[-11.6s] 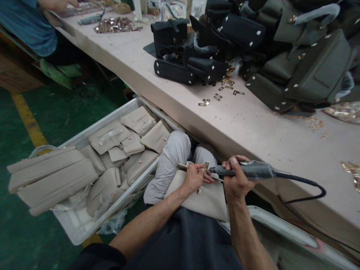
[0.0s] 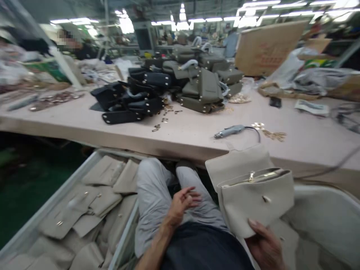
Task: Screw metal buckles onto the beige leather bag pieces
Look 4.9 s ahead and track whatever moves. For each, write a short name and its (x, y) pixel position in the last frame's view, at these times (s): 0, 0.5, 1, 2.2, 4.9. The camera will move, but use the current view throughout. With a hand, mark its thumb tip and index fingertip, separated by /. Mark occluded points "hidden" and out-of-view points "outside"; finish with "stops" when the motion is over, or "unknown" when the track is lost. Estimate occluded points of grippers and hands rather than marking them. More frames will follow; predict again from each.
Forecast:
beige leather bag: (254, 194) (173, 190) (172, 206) (177, 201) hidden
left hand: (190, 197)/(195, 188) (154, 201)/(156, 193) (155, 213)/(159, 205) (173, 174)/(170, 173) unknown
right hand: (249, 221)/(250, 210) (189, 221)/(187, 213) (184, 181)/(184, 172) (191, 181)/(184, 181) (268, 135)/(275, 136)

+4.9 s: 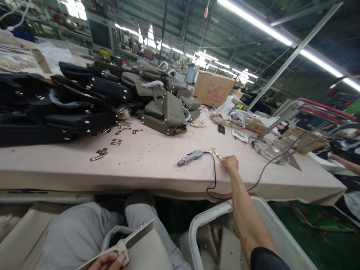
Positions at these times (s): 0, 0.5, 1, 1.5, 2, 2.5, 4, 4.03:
beige leather bag: hidden hidden (133, 264) outside outside outside outside outside
gold buckle plate: hidden hidden (223, 159) (163, 205) (119, 259) (122, 264) (119, 251) (119, 251)
right hand: (221, 160)/(225, 160) (223, 161)/(225, 161) (223, 158)/(223, 156) (165, 207)/(167, 195) (119, 253)/(120, 254) (120, 256)/(120, 255) (124, 244)/(122, 253) (124, 243)/(122, 252)

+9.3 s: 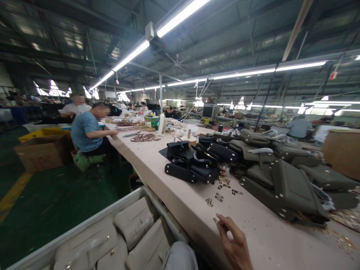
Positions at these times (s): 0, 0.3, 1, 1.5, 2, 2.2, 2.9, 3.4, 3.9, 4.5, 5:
metal buckle frame: (216, 218) outside outside outside outside outside outside outside outside outside outside
right hand: (220, 227)/(217, 219) outside outside outside outside outside outside outside outside outside outside

